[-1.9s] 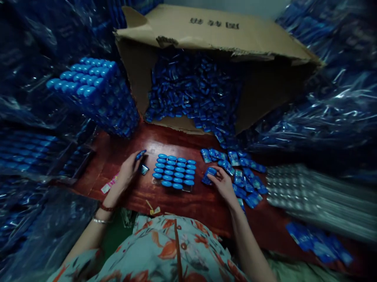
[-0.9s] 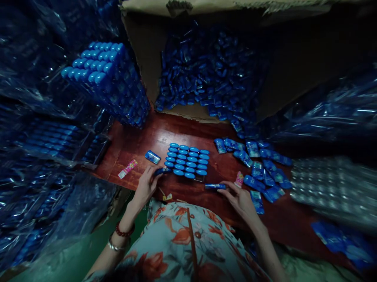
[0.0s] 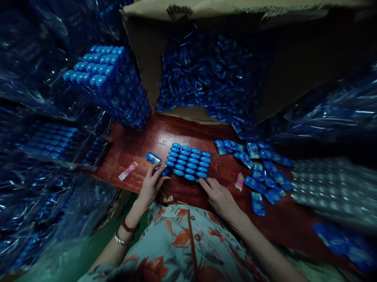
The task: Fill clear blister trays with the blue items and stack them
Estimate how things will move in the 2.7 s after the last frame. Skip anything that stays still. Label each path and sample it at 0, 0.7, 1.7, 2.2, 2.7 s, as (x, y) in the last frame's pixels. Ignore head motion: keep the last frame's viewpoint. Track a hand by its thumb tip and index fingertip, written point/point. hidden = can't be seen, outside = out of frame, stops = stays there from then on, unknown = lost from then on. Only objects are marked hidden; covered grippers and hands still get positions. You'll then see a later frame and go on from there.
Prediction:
blister tray full of blue items: (188, 162) (188, 162) hidden (118, 120) (56, 34)
left hand: (165, 176)/(167, 168) (168, 173)/(175, 170) unknown
right hand: (213, 188)/(198, 180) (209, 181)/(200, 175) unknown

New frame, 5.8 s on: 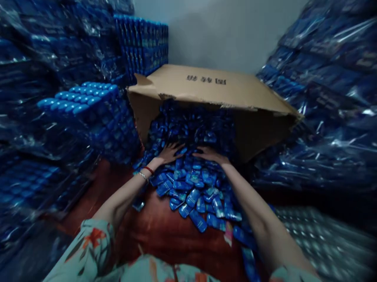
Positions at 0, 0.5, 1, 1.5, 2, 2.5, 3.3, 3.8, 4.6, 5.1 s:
heap of small blue containers: (191, 179) (191, 193) (191, 190) stops
clear blister tray: (303, 229) (303, 229) (303, 229) (303, 229) (303, 229) (303, 229) (306, 239) (314, 241) (309, 236) (283, 224)
left hand: (183, 155)/(185, 144) (154, 230)/(141, 201) (174, 217)/(163, 189) (144, 205)/(135, 192) (161, 207)/(151, 190) (173, 217)/(168, 198) (238, 228)/(244, 220) (332, 242)/(298, 209) (309, 233)/(305, 228) (267, 208)/(267, 211)
right hand: (196, 149)/(198, 145) (188, 236)/(189, 215) (217, 241)/(211, 225) (310, 254)/(347, 253) (298, 247)/(328, 240) (303, 251)/(329, 242) (311, 255)/(332, 245) (328, 263)/(371, 265) (324, 251)/(324, 239) (318, 240)/(327, 233)

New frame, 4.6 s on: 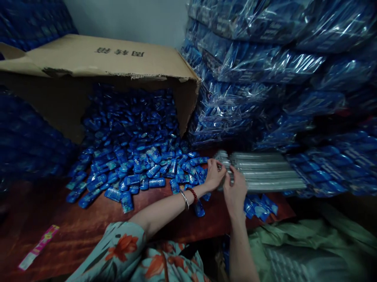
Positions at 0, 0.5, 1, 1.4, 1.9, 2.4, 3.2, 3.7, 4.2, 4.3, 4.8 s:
clear blister tray: (222, 168) (208, 168) (151, 208) (128, 220) (118, 222) (114, 223) (111, 226) (100, 225) stops
small blue container: hidden hidden hidden hidden (118, 193) (132, 203) (127, 201) stops
small blue container: hidden hidden hidden hidden hidden (111, 196) (111, 196) (105, 194) (107, 203) stops
left hand: (223, 166)/(221, 164) (200, 161)/(200, 163) (156, 226)/(163, 214) (140, 242)/(152, 227) (133, 242)/(145, 230) (135, 236)/(143, 224) (138, 236)/(144, 224) (103, 198)/(109, 189) (114, 205)/(117, 193) (113, 208)/(117, 196) (112, 209)/(120, 200)
right hand: (227, 173)/(228, 166) (226, 168)/(231, 162) (164, 204)/(160, 191) (149, 189)/(142, 187) (131, 191)/(128, 186) (141, 201)/(140, 195) (140, 199)/(140, 199) (141, 201)/(138, 196) (138, 201)/(139, 198) (139, 201)/(140, 198) (142, 201)/(139, 198)

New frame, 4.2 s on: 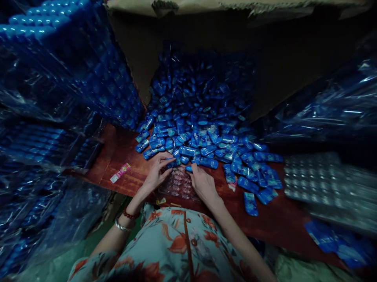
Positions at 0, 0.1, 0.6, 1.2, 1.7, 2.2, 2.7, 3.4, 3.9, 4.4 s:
small blue container: hidden hidden hidden hidden hidden (161, 176) (168, 173) (172, 170) stops
small blue container: hidden hidden hidden hidden hidden (200, 178) (189, 176) (183, 170) stops
small blue container: hidden hidden hidden hidden hidden hidden hidden hidden (151, 153) (155, 177)
small blue container: hidden hidden hidden hidden hidden hidden hidden (210, 164) (209, 164) (194, 185)
left hand: (171, 167)/(174, 158) (170, 169)/(174, 160) (168, 169)/(175, 164) (173, 168)/(179, 166) (173, 146)/(171, 140) (160, 177)/(158, 173) (163, 179)/(171, 171) (172, 175)/(180, 170) (154, 155)/(149, 149) (152, 179)/(153, 173)
right hand: (190, 172)/(190, 169) (191, 172)/(191, 169) (193, 173)/(190, 169) (190, 173)/(188, 168) (186, 153)/(183, 148) (206, 179)/(204, 173) (194, 181)/(188, 174) (184, 174)/(178, 170) (211, 169)/(211, 161) (200, 189)/(199, 183)

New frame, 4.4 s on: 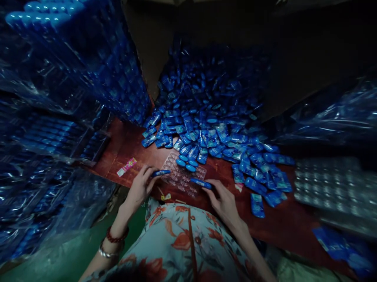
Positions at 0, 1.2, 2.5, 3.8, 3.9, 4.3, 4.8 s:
small blue container: (161, 173) (182, 172) (179, 170) stops
small blue container: (201, 183) (192, 173) stops
small blue container: hidden hidden hidden (149, 141) (149, 141) (151, 148) (169, 182)
small blue container: (257, 205) (257, 205) (257, 205) (257, 201) (257, 201) (220, 192) (188, 186)
left hand: (158, 174)/(160, 169) (179, 178)/(186, 175) (173, 179)/(174, 170) (158, 166)/(159, 157) (150, 154)/(146, 146) (151, 150)/(150, 145) (163, 186)/(168, 176)
right hand: (207, 187)/(206, 181) (203, 179)/(197, 169) (200, 188)/(190, 181) (238, 193)/(244, 189) (250, 199)/(260, 203) (219, 196)/(219, 187) (196, 192)/(191, 186)

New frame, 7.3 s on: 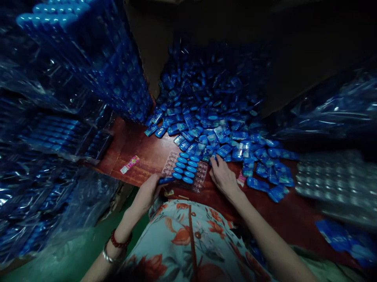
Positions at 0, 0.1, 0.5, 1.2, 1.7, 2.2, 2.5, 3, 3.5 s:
small blue container: (166, 180) (167, 180) (170, 180) (171, 182) (174, 184) (178, 185) stops
small blue container: (214, 159) (216, 161) (210, 190) (203, 188) (190, 188) stops
small blue container: hidden hidden hidden hidden hidden hidden hidden (199, 145) (178, 143)
small blue container: hidden hidden hidden hidden hidden hidden hidden (209, 152) (223, 157)
left hand: (161, 183)/(165, 177) (163, 184)/(171, 179) (167, 182)/(174, 176) (166, 185)/(174, 179) (170, 189)/(177, 183) (175, 192)/(182, 186) (178, 191)/(185, 183) (201, 150)/(195, 148) (179, 146)/(177, 137)
right hand: (214, 168)/(210, 157) (217, 166)/(213, 156) (215, 187)/(216, 182) (208, 187)/(207, 184) (196, 195)/(190, 187) (189, 193)/(182, 191) (195, 193)/(185, 185) (210, 154)/(209, 147) (220, 164)/(221, 156)

